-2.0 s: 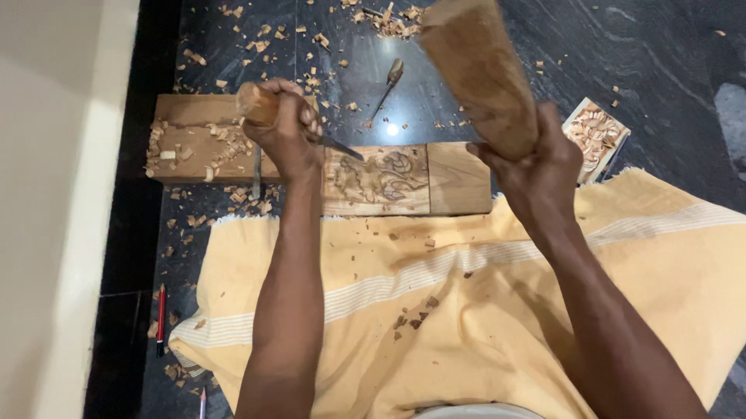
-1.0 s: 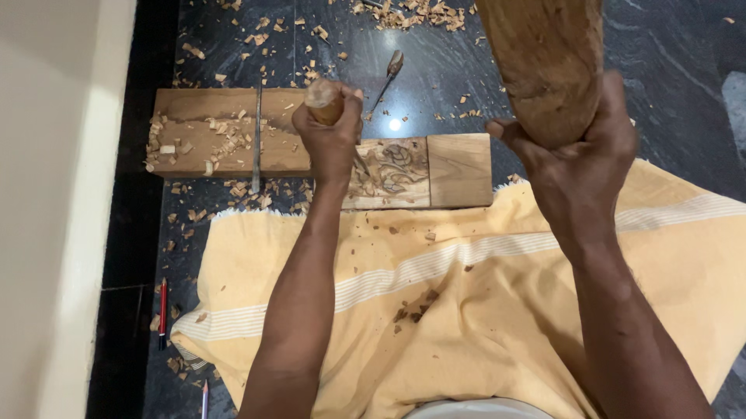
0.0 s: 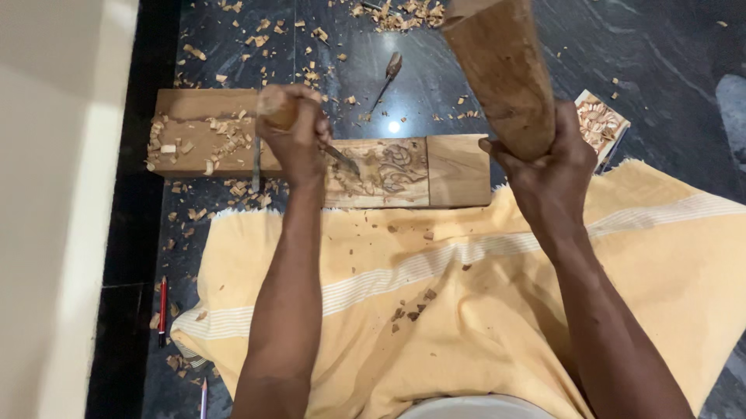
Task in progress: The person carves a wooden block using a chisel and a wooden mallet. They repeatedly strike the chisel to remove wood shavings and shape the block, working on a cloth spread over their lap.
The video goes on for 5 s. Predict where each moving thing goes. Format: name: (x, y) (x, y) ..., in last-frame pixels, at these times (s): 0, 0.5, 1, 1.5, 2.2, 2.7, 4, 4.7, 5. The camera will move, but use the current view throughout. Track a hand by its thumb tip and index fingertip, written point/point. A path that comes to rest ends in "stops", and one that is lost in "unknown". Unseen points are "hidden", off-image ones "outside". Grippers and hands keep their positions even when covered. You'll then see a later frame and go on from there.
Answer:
wooden-handled chisel: (309, 135) (335, 139) (354, 136) (355, 139) (342, 143) (348, 140) (345, 145) (365, 137) (353, 136)
wooden block mallet: (508, 84) (530, 92) (413, 80) (382, 93) (504, 90) (502, 87) (529, 69) (497, 68) (441, 90)
left hand: (311, 96)/(306, 97) (346, 102)/(338, 104) (378, 114)/(371, 109) (382, 125)/(373, 120) (360, 115)/(357, 113) (371, 117)/(368, 114) (362, 115)/(358, 112) (389, 120)/(385, 113) (375, 111)/(365, 102)
right hand: (487, 143)/(523, 119) (499, 147)/(545, 132) (443, 114)/(464, 80) (441, 102)/(454, 87) (504, 138)/(551, 123) (501, 136)/(553, 119) (502, 126)/(556, 104) (476, 109)/(538, 80) (476, 154)/(505, 115)

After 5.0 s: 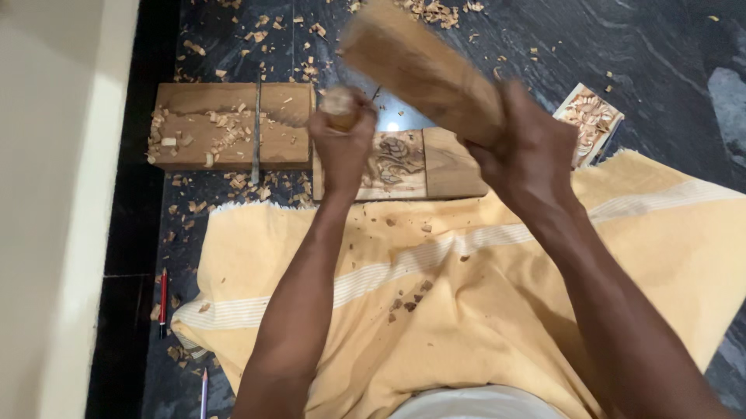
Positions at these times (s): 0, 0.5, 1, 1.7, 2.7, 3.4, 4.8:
wooden-handled chisel: (347, 128) (351, 96) (390, 112) (389, 119) (428, 134) (311, 130) (395, 111)
wooden block mallet: (434, 81) (579, 140) (573, 143) (571, 145) (542, 120) (523, 150) (673, 97)
left hand: (369, 103)/(359, 94) (375, 49)/(351, 33) (417, 99)/(413, 93) (413, 111)/(412, 102) (431, 130)/(436, 121) (318, 86)/(309, 86) (432, 95)/(413, 70)
right hand: (468, 145)/(496, 106) (525, 196)/(554, 177) (520, 197)/(548, 182) (518, 198)/(548, 181) (518, 178)/(551, 151) (492, 199)/(509, 192) (581, 155)/(631, 139)

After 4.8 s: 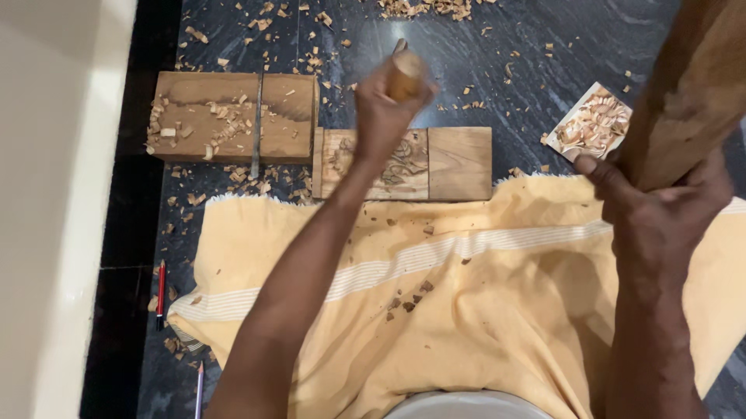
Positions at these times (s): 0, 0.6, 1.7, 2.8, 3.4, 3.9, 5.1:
wooden-handled chisel: (396, 102) (416, 131) (410, 128) (409, 117) (423, 131) (416, 115) (427, 129)
wooden block mallet: (688, 99) (517, 119) hidden (562, 28) (606, 87) (598, 58) (608, 81)
left hand: (435, 87)/(417, 60) (438, 125)/(452, 105) (456, 113)/(435, 93) (448, 101)/(430, 81) (459, 118)/(454, 97) (454, 94)/(439, 74) (456, 116)/(458, 103)
right hand: (586, 156)/(640, 141) (511, 174)/(544, 149) (646, 85)/(664, 107) (500, 118)/(528, 87) (543, 152)/(576, 136) (533, 129)/(572, 104) (553, 154)/(593, 134)

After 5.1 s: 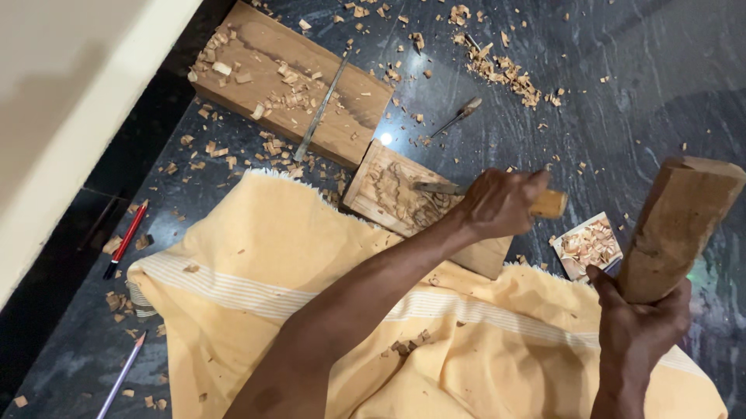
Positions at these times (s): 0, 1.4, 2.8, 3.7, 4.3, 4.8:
wooden-handled chisel: (492, 196) (487, 169) (489, 161) (392, 71) (382, 125) (386, 125)
wooden block mallet: (673, 239) (589, 166) (641, 146) (597, 238) stops
left hand: (523, 198)/(533, 189) (519, 165)/(526, 142) (527, 159)/(529, 137) (425, 21)/(406, 3) (404, 77)/(398, 82) (410, 84)/(407, 83)
right hand: (596, 273)/(638, 274) (569, 199)/(599, 178) (579, 195)/(623, 180) (540, 268)/(567, 264) (537, 270)/(569, 262) (533, 269)/(564, 265)

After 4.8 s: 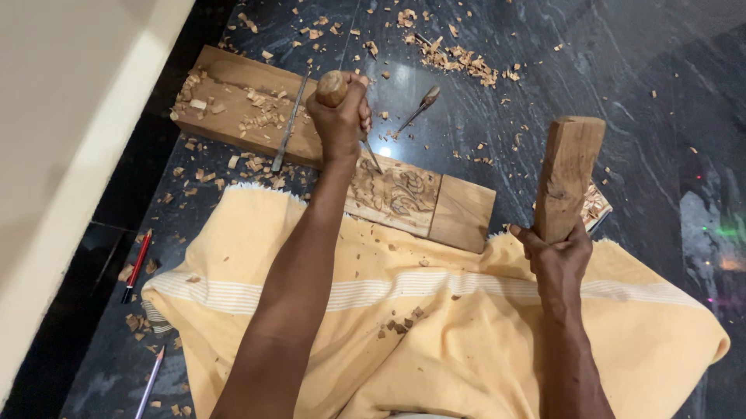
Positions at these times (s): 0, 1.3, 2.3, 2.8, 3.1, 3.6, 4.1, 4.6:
wooden-handled chisel: (351, 121) (362, 149) (360, 140) (366, 126) (365, 133) (358, 134) (362, 149) (358, 131)
wooden block mallet: (567, 186) (395, 111) (576, 107) (574, 97) (384, 78) (381, 15) (414, 43) (604, 59)
left hand: (363, 80)/(360, 80) (388, 134)/(372, 116) (383, 112)/(374, 112) (383, 106)/(387, 106) (384, 110)/(382, 103) (373, 115)/(372, 110) (360, 125)/(363, 119) (368, 95)/(365, 97)
right hand: (515, 226)/(544, 218) (450, 144)/(463, 111) (528, 170)/(594, 161) (510, 152)/(581, 119) (434, 90)/(443, 47) (408, 58)/(412, 12) (451, 94)/(469, 52) (538, 92)/(602, 39)

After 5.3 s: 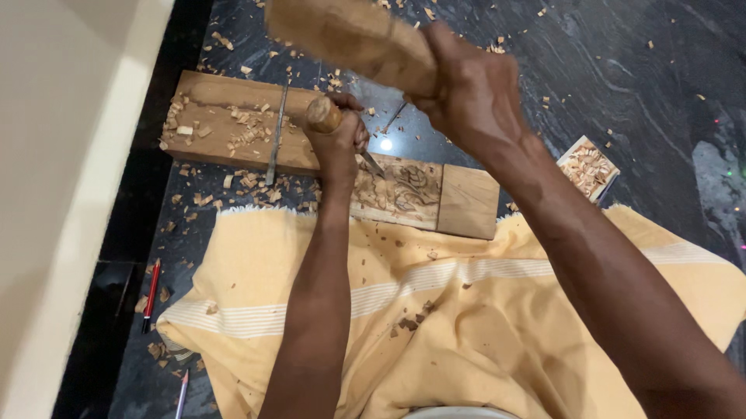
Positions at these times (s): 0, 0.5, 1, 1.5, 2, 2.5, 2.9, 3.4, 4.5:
wooden-handled chisel: (346, 139) (318, 143) (261, 138) (296, 144) (292, 160) (295, 146) (313, 110) (309, 122) (338, 129)
wooden block mallet: (364, 47) (459, 85) (493, 166) (520, 181) (561, 222) (524, 197) (514, 195) (520, 198) (519, 200)
left hand: (359, 116)/(352, 109) (299, 114)/(299, 111) (224, 108)/(228, 111) (286, 116)/(274, 113) (244, 127)/(256, 132) (250, 97)/(266, 111) (291, 51)/(296, 72) (278, 67)/(291, 83) (331, 84)/(339, 92)
right hand: (412, 81)/(429, 51) (448, 151)/(485, 98) (471, 203)/(496, 182) (486, 207)/(497, 218) (526, 240)/(528, 243) (499, 223)/(505, 223) (487, 219)/(494, 221) (496, 214)/(495, 221) (497, 212)/(498, 219)

